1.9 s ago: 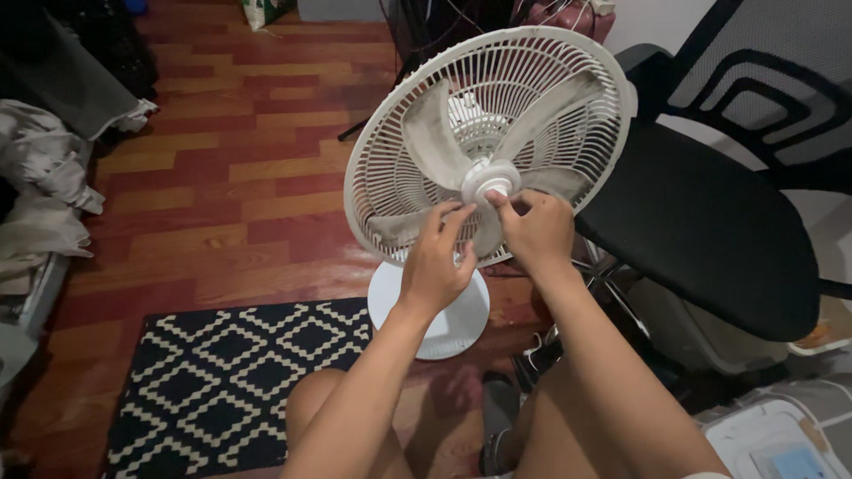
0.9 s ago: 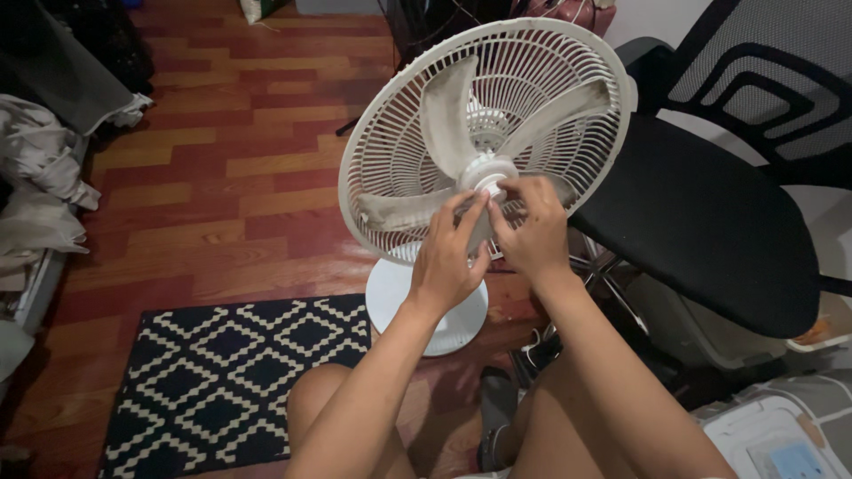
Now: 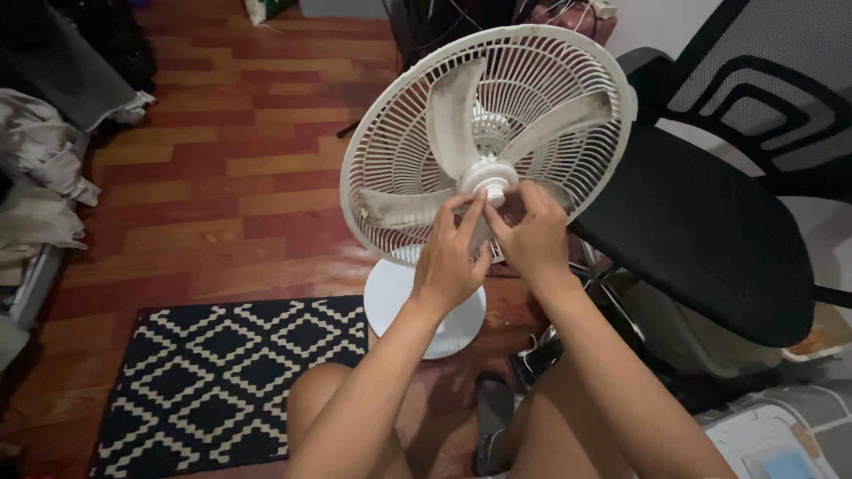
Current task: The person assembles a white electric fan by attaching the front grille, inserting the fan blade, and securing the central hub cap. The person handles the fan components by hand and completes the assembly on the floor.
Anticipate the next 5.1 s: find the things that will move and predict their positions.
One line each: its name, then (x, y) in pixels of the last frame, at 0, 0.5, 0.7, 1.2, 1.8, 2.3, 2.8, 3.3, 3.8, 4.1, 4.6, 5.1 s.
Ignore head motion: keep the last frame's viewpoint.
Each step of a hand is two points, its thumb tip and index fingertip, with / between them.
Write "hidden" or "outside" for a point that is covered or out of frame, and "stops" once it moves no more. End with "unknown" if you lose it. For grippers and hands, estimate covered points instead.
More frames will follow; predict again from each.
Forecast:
left hand: (484, 248)/(479, 187) (479, 242)/(475, 187) (478, 243)/(476, 190) (479, 241)/(473, 187) (479, 240)/(473, 188) (482, 239)/(469, 186) (476, 241)/(466, 186) (473, 237)/(465, 183) (468, 239)/(461, 196) (471, 236)/(468, 192) (475, 240)/(472, 194) (479, 239)/(476, 194)
right hand: (486, 206)/(506, 198) (485, 196)/(505, 205) (484, 201)/(509, 196) (495, 220)/(489, 188) (500, 221)/(500, 187) (487, 230)/(489, 197) (493, 217)/(497, 191) (486, 221)/(490, 193) (484, 192)/(503, 202) (477, 199)/(501, 197) (478, 198)/(503, 203) (483, 200)/(499, 208)

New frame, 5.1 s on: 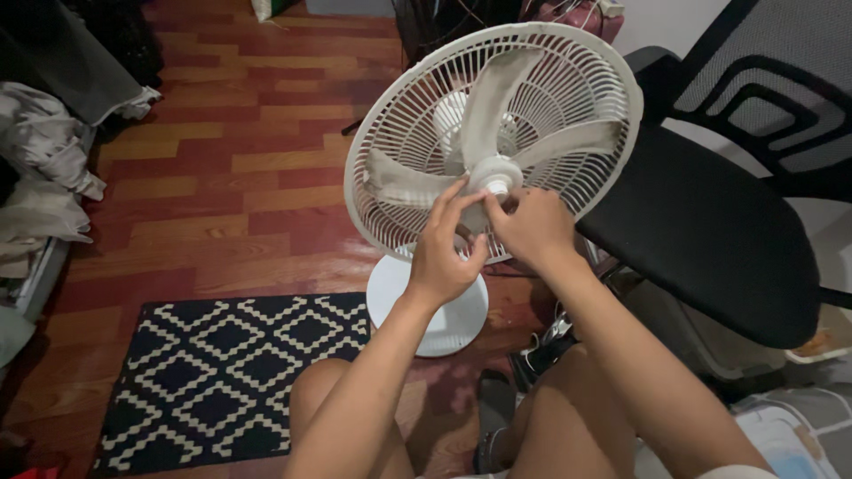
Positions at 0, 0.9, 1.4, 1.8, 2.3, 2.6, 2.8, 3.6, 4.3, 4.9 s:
left hand: (482, 235)/(479, 190) (476, 228)/(471, 195) (494, 225)/(490, 184) (494, 220)/(487, 198) (481, 224)/(470, 196) (472, 222)/(462, 197) (477, 223)/(464, 179) (485, 216)/(469, 205) (492, 231)/(473, 166) (493, 219)/(481, 180)
right hand: (486, 196)/(502, 205) (489, 189)/(505, 196) (492, 192)/(502, 200) (482, 209)/(507, 208) (486, 214)/(506, 207) (483, 194)/(507, 201) (479, 198)/(503, 207) (486, 209)/(502, 207) (491, 185)/(485, 210) (481, 194)/(500, 210)

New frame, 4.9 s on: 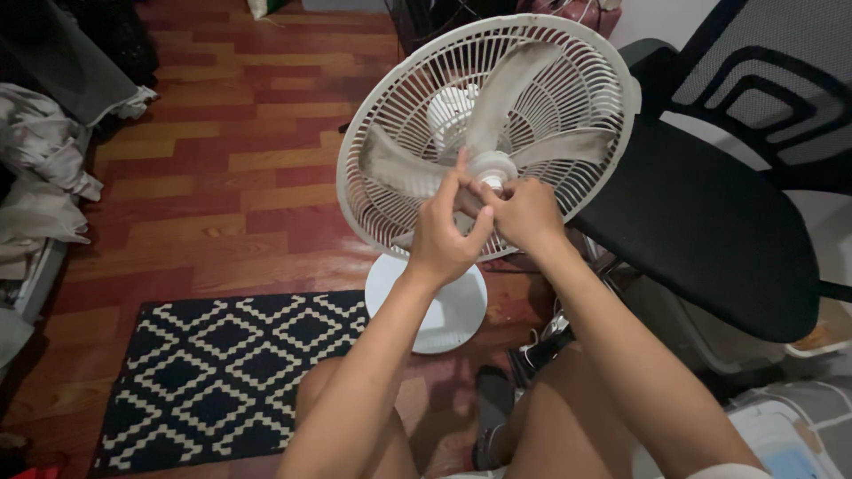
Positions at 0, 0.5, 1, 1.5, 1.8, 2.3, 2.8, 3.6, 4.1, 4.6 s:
left hand: (488, 210)/(476, 171) (483, 210)/(473, 179) (477, 213)/(470, 185) (460, 205)/(454, 176) (437, 157)/(437, 114) outside outside outside outside outside
right hand: (477, 186)/(496, 202) (483, 205)/(503, 201) (479, 199)/(463, 165) (481, 221)/(507, 181) (504, 186)/(515, 143) outside outside outside unknown

